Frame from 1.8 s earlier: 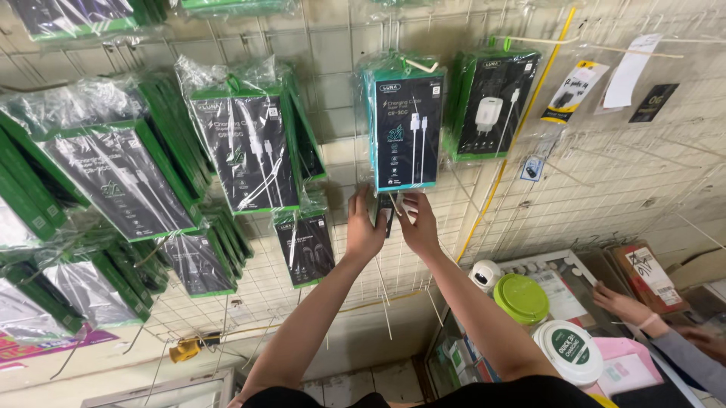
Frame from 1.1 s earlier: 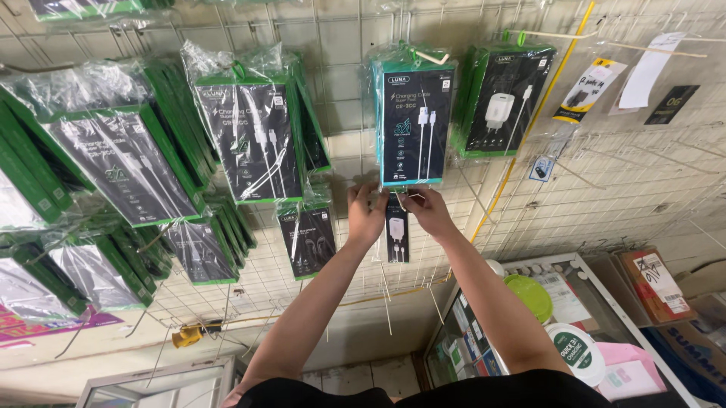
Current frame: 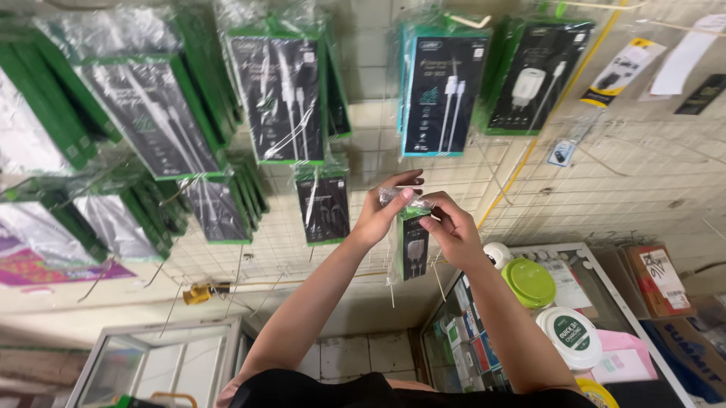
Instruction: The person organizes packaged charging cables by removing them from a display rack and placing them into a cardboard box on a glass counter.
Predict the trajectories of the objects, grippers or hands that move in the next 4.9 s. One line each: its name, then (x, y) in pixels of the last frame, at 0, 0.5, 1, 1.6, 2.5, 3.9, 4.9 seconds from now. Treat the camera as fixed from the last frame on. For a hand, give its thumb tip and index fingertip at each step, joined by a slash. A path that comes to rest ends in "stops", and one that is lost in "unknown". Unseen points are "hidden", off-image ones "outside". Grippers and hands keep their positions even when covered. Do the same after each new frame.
narrow black-green charger package: (413, 240) (295, 287) (115, 407) outside outside outside outside
bundle of black-green earphone packages: (324, 206) (324, 206) (324, 206) (324, 206) (324, 206) (324, 206) (301, 215)
left hand: (410, 190)/(417, 175) (282, 292)/(270, 257) outside outside outside (268, 224)/(267, 212) (292, 212)/(270, 192)
right hand: (424, 220)/(420, 205) (291, 269)/(287, 244) outside/(72, 390) outside outside (298, 226)/(296, 209) (310, 214)/(329, 184)

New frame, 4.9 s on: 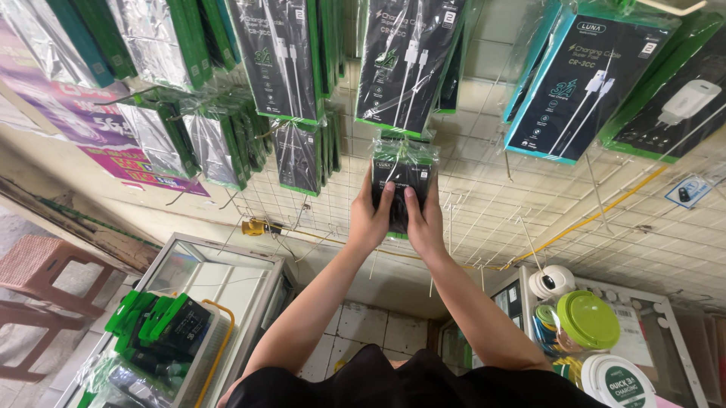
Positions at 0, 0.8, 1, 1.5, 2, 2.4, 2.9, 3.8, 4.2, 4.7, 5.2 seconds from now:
bundle of black-green earphone packages: (402, 190) (337, 238) (263, 259) (138, 343) (149, 369) (161, 362) (152, 358) (168, 346) stops
left hand: (391, 185)/(370, 158) (321, 247)/(288, 210) (249, 276)/(209, 250) (135, 366)/(76, 365) (145, 390)/(110, 393) (157, 385)/(124, 384) (149, 374)/(100, 384) (324, 258)/(317, 241) (371, 248)/(367, 233) (375, 245)/(364, 233) (364, 310)/(356, 304)
right hand: (408, 190)/(433, 161) (348, 250)/(361, 215) (280, 268)/(289, 231) (152, 333)/(152, 306) (154, 365)/(144, 344) (166, 361)/(154, 340) (160, 357)/(147, 328) (331, 255)/(332, 238) (379, 248)/(383, 231) (382, 251)/(394, 230) (373, 319)/(384, 307)

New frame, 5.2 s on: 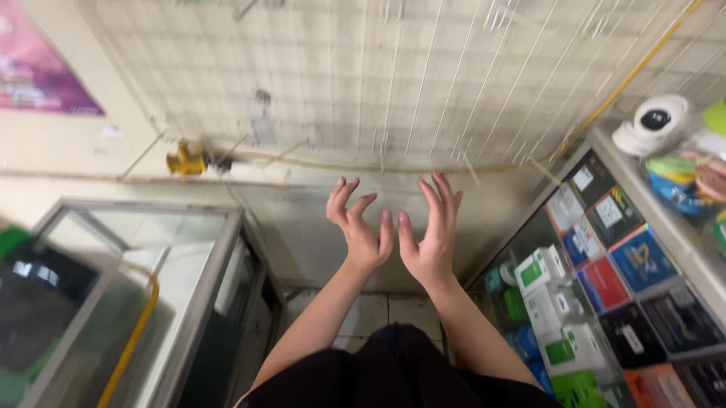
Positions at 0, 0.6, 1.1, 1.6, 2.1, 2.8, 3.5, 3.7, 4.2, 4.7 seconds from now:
narrow black-green charger package: outside outside outside outside outside outside (28, 396) outside outside hidden
bundle of black-green earphone packages: (32, 319) (32, 319) (32, 319) (32, 319) (32, 319) (32, 319) (58, 309) (21, 344) outside hidden
clear plastic bin with yellow handles: (62, 334) (62, 334) (62, 334) (62, 334) (62, 334) (62, 334) (104, 353) (76, 376) outside hidden
left hand: (382, 213)/(369, 198) (314, 385)/(301, 362) outside outside outside outside outside outside unknown
right hand: (400, 218)/(418, 187) (356, 375)/(380, 348) outside outside outside (99, 391)/(117, 351) (154, 284)/(146, 260) (125, 308)/(117, 283) outside unknown

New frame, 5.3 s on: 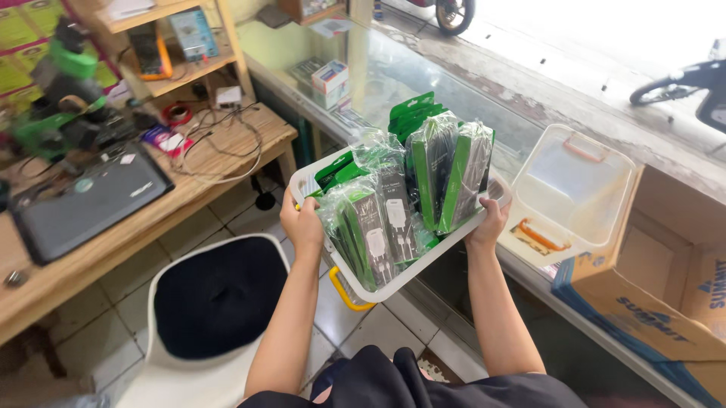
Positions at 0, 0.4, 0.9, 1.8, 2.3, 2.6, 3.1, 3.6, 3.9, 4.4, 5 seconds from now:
narrow black-green charger package: (396, 213) (423, 155) (435, 97) (433, 67) (444, 75) (444, 75) hidden hidden hidden hidden hidden
bundle of black-green earphone packages: (450, 172) (472, 125) (478, 63) (461, 32) (470, 40) (470, 40) hidden hidden hidden hidden hidden
clear plastic bin with yellow handles: (397, 218) (419, 171) (432, 113) (430, 91) (430, 109) (430, 109) (430, 109) (430, 109) hidden hidden hidden
left hand: (312, 202)/(305, 180) (353, 144)/(350, 129) (374, 97)/(365, 85) (392, 104)/(373, 94) (422, 165)/(413, 127) (478, 234)/(494, 202) (632, 336)/(669, 315) (651, 333)/(685, 330) (686, 355)/outside outside outside
right hand: (485, 203)/(495, 182) (505, 169)/(517, 152) (494, 123)/(508, 120) (416, 127)/(454, 108) (434, 154)/(465, 139) (501, 224)/(542, 221) (669, 369)/outside (710, 382)/outside outside outside outside

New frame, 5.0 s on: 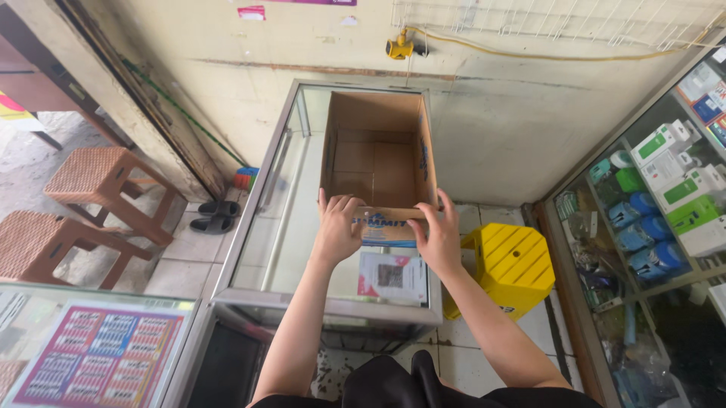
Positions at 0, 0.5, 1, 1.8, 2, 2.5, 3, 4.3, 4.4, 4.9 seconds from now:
open Summit cardboard box: (378, 164) (377, 154) (341, 150) stops
left hand: (352, 220)/(363, 206) (370, 186)/(362, 189) (444, 190)/(439, 177) (571, 203)/(565, 187) (555, 196)/(548, 180) (520, 186)/(513, 173) (564, 137)/(559, 123) outside outside outside
right hand: (409, 221)/(420, 206) (409, 203)/(421, 186) (485, 210)/(505, 184) (626, 215)/(651, 193) (617, 207)/(641, 184) (609, 186)/(635, 162) (639, 134)/(669, 108) outside outside outside

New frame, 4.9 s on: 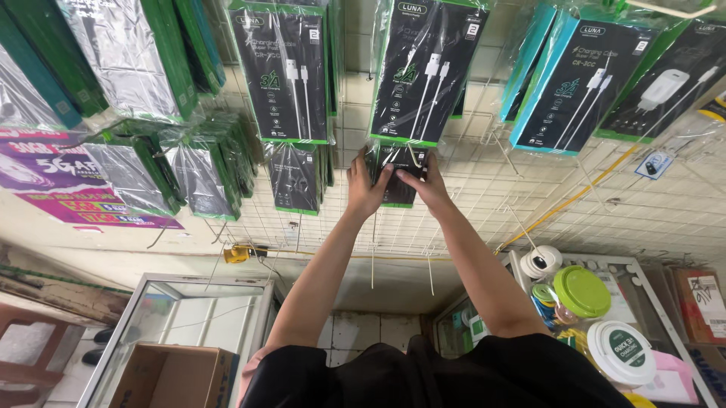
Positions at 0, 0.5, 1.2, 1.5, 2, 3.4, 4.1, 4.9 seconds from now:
bundle of black-green earphone packages: (399, 176) (410, 197) (420, 220) (412, 218) (409, 224) (331, 287) (123, 401) (137, 391)
left hand: (392, 168)/(361, 145) (401, 169)/(382, 159) (414, 199)/(392, 176) (400, 196)/(373, 175) (402, 205)/(374, 178) (314, 275)/(289, 252) (115, 402)/(88, 404) (160, 395)/outside
right hand: (400, 173)/(417, 148) (417, 183)/(430, 154) (428, 213)/(435, 186) (464, 180)/(442, 164) (398, 158)/(399, 143) (360, 264)/(348, 231) (149, 398)/(106, 365) (158, 384)/(126, 376)

